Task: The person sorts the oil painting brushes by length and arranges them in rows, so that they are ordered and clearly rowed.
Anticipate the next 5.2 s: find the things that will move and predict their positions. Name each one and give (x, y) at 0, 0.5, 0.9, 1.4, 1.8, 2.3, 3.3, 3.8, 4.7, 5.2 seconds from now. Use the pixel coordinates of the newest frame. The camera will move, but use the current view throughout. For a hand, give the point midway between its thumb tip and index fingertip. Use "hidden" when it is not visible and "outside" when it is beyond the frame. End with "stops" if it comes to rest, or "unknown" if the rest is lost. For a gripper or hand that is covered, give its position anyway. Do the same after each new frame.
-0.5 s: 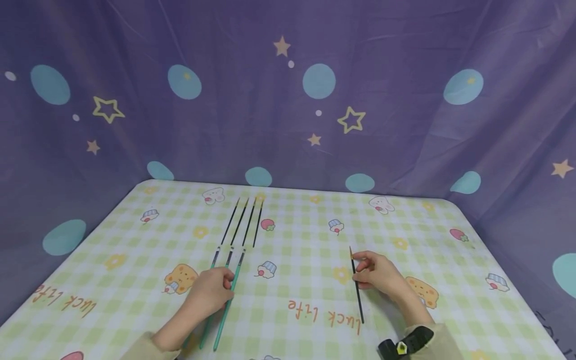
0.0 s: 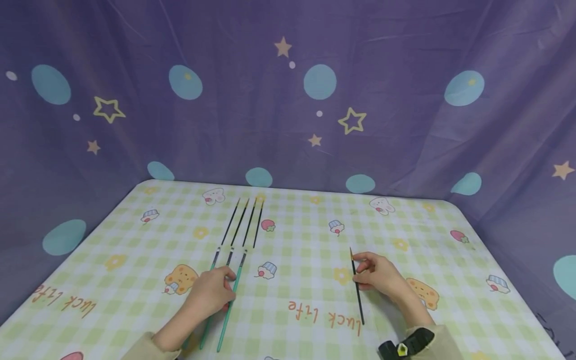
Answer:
thin black paintbrush: (357, 287) (357, 288) (356, 287) (356, 286) (355, 284) (349, 277) (301, 250) (276, 232) (269, 225) (268, 225)
right hand: (346, 267) (346, 267) (346, 268) (345, 268) (345, 268) (339, 261) (294, 235) (271, 218) (265, 214) (264, 215)

